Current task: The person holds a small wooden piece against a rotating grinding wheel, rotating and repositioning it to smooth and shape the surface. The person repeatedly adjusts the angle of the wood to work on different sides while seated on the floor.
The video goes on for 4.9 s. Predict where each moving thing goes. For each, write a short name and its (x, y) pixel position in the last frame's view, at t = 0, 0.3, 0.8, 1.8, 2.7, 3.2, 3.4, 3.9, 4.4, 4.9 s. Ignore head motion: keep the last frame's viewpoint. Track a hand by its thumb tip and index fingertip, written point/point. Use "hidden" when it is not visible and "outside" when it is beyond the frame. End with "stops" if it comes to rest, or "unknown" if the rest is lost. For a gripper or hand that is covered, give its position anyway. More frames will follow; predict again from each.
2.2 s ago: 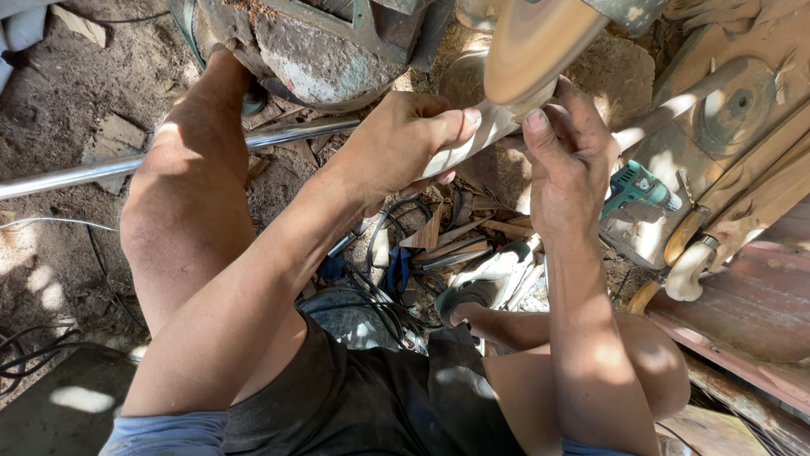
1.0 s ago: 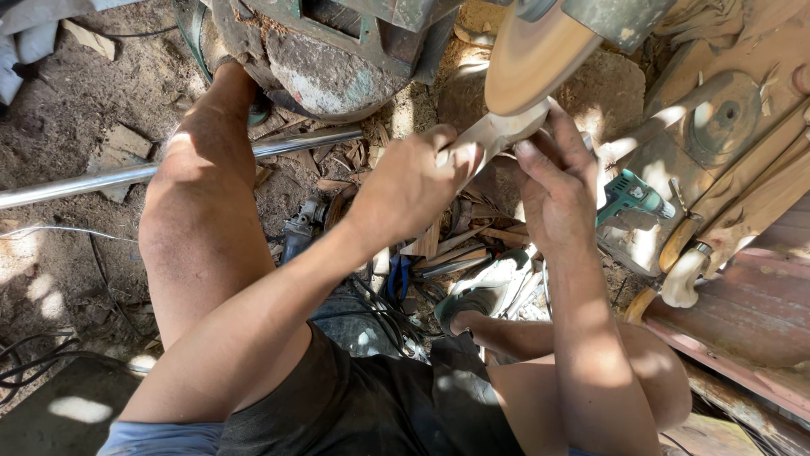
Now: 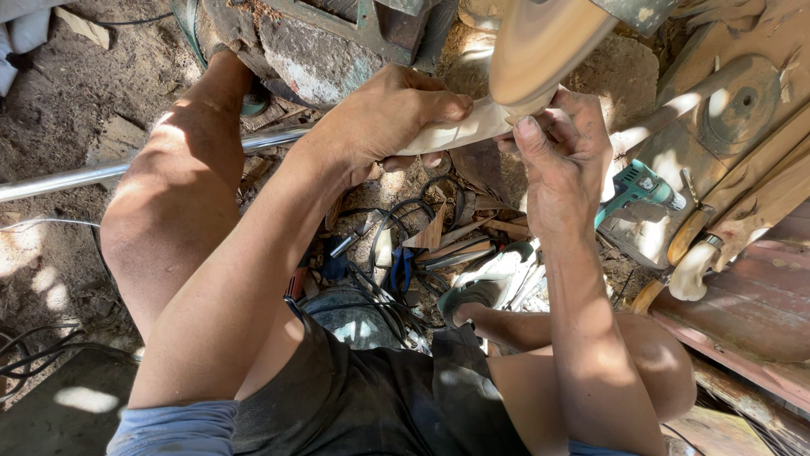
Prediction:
curved pale wooden handle: (476, 123) (475, 120) (479, 124) (521, 163) (456, 171) (450, 186) (470, 187) (527, 193) (530, 168) (508, 133)
left hand: (460, 106)/(467, 123) (461, 101)/(461, 122) (456, 118)/(461, 129) (505, 216)/(481, 172) (426, 174)/(435, 110) (421, 140)/(401, 117) (430, 141)/(410, 158) (518, 299)/(474, 253) (484, 227)/(472, 164) (486, 198)/(471, 173)
right hand: (523, 120)/(542, 97) (523, 119)/(543, 100) (521, 114)/(544, 82) (550, 180)/(572, 116) (504, 240)/(476, 206) (516, 249)/(489, 197) (553, 214)/(517, 194) (590, 146)/(548, 116) (623, 146)/(594, 115) (555, 142)/(555, 78)

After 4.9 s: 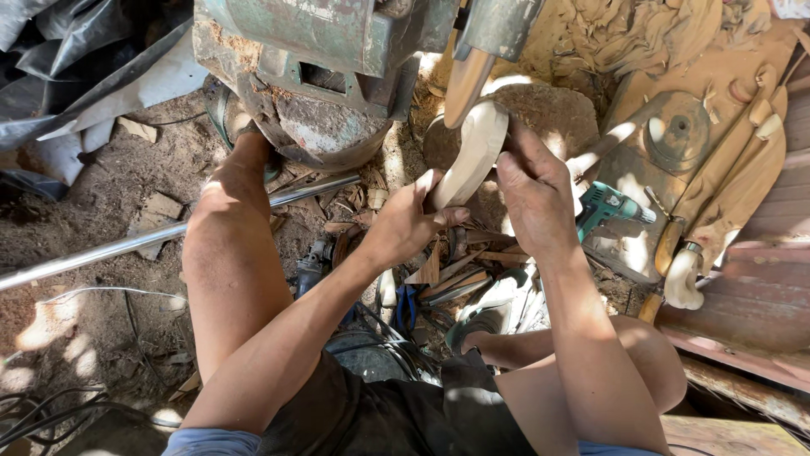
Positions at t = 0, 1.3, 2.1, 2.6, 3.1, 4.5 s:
curved pale wooden handle: (473, 158) (476, 137) (505, 171) (517, 182) (503, 180) (479, 164)
left hand: (466, 214)/(452, 198) (491, 176)/(475, 149) (474, 230)/(457, 184) (493, 252)/(511, 224) (504, 264)/(500, 227) (489, 197)/(491, 183)
right hand: (506, 155)/(500, 111) (509, 85)/(494, 91) (556, 158)/(543, 131) (545, 165)/(527, 132) (521, 173)/(519, 129) (485, 143)/(489, 125)

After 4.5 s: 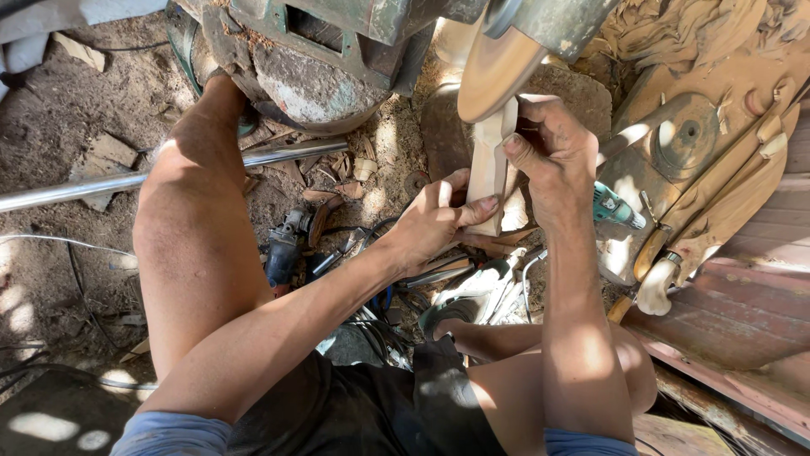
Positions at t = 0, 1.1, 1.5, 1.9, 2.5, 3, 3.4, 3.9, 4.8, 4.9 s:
curved pale wooden handle: (490, 158) (477, 160) (487, 151) (493, 140) (490, 152) (480, 155) (467, 155) (467, 178) (468, 185) (473, 195)
left hand: (497, 199)/(498, 178) (449, 212)/(446, 181) (448, 187)/(464, 158) (503, 175)/(497, 136) (496, 194)/(487, 178) (475, 174)/(471, 194) (460, 148)/(463, 176) (414, 208)/(414, 174) (415, 232)/(410, 192) (438, 258)/(445, 208)
right hand: (501, 135)/(508, 115) (519, 170)/(516, 128) (519, 176)/(529, 120) (515, 158)/(519, 113) (507, 129)/(513, 107) (509, 123)/(511, 112) (510, 127)/(512, 122) (554, 190)/(532, 173) (529, 209)/(517, 171) (548, 197)/(536, 164)

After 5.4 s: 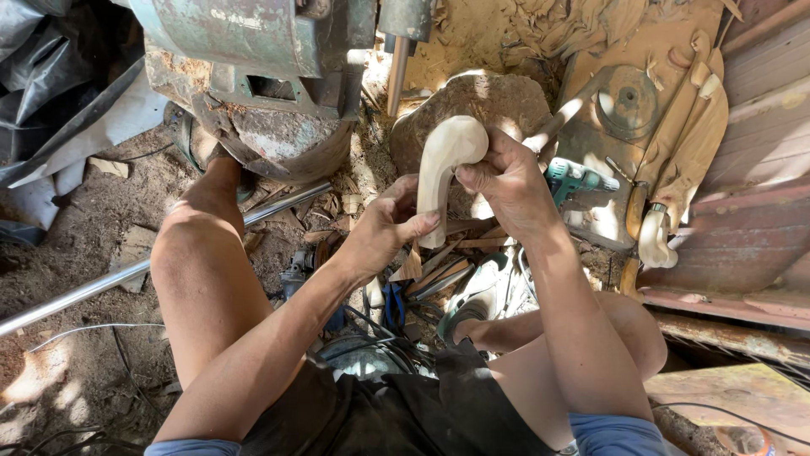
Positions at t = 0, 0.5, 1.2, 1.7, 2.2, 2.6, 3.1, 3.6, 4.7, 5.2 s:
curved pale wooden handle: (439, 165) (457, 149) (483, 149) (455, 111) (432, 79) (429, 82) (431, 87) (421, 110) (416, 131) (425, 111)
left hand: (438, 218)/(435, 182) (436, 192)/(424, 172) (457, 195)/(470, 172) (458, 163)/(462, 185) (440, 116)/(439, 161) (438, 106)/(438, 147) (442, 121)/(442, 165) (439, 134)/(450, 166) (443, 167)/(458, 205) (444, 129)/(448, 159)
right hand: (463, 168)/(457, 134) (469, 165)/(472, 127) (506, 177)/(491, 162) (466, 119)/(451, 116) (442, 83)/(434, 91) (444, 69)/(433, 75) (451, 78)/(438, 86) (430, 96)/(417, 99) (422, 110)/(416, 87) (438, 69)/(429, 54)

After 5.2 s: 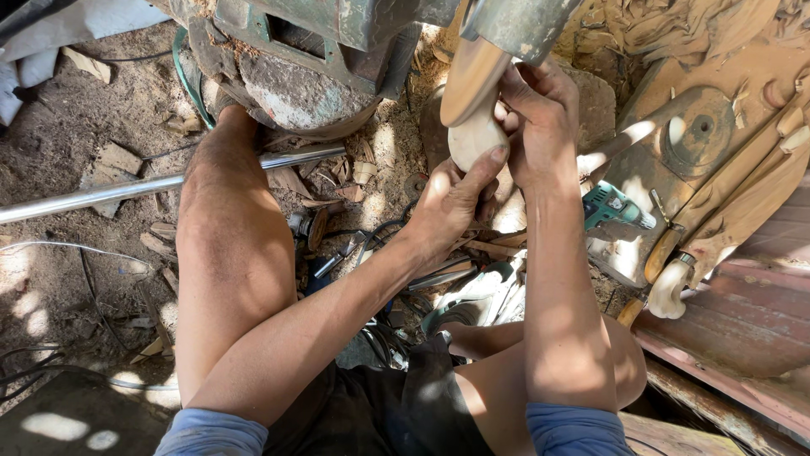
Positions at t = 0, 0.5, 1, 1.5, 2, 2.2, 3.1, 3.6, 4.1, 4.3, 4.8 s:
curved pale wooden handle: (478, 120) (484, 114) (471, 124) (478, 121) (479, 122) (476, 124) (536, 102) (499, 93) (478, 111) (500, 86) (520, 88)
left hand: (498, 154)/(491, 184) (504, 149)/(489, 182) (497, 155)/(492, 206) (502, 146)/(490, 198) (501, 145)/(493, 193) (500, 149)/(494, 196) (528, 185)/(514, 168) (499, 154)/(504, 191) (494, 136)/(497, 175) (491, 132)/(498, 166) (493, 133)/(509, 151)
right hand: (507, 70)/(499, 45) (508, 91)/(505, 70) (485, 94)/(468, 90) (501, 85)/(486, 73) (502, 84)/(487, 74) (494, 88)/(477, 79) (548, 118)/(544, 99) (508, 97)/(498, 86) (500, 76)/(492, 78) (510, 78)/(500, 68) (530, 94)/(525, 84)

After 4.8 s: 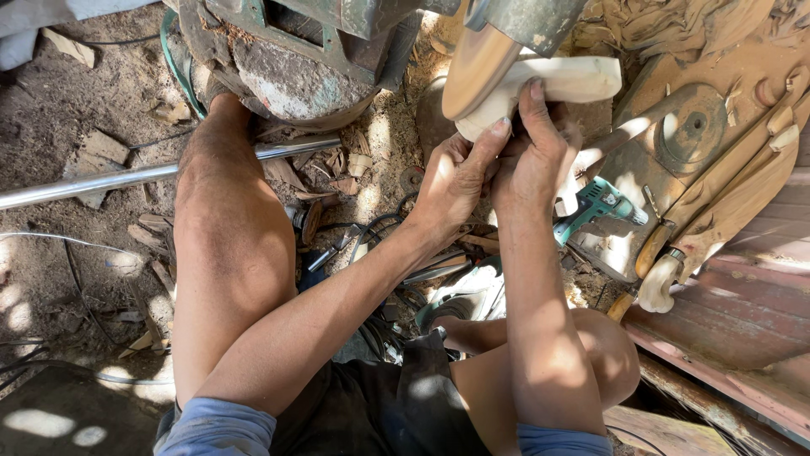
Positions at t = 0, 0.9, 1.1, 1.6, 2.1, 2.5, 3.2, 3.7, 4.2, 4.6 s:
curved pale wooden handle: (529, 82) (545, 98) (552, 111) (547, 127) (529, 102) (533, 102) (530, 101) (528, 97) (541, 115) (552, 153)
left hand: (501, 128)/(515, 147) (520, 133)/(517, 152) (533, 142)/(527, 165) (538, 141)/(534, 153) (526, 120)/(534, 144) (527, 115)/(535, 137) (526, 123)/(531, 148) (521, 117)/(526, 149) (539, 123)/(540, 132) (570, 187)/(564, 138)
right hand: (539, 89)/(533, 79) (568, 111)/(548, 102) (618, 123)/(603, 109) (558, 165)/(587, 131) (569, 119)/(575, 102) (558, 132)/(572, 127) (562, 125)/(570, 115) (569, 114)/(571, 105) (548, 194)/(561, 158) (552, 177)/(560, 127)

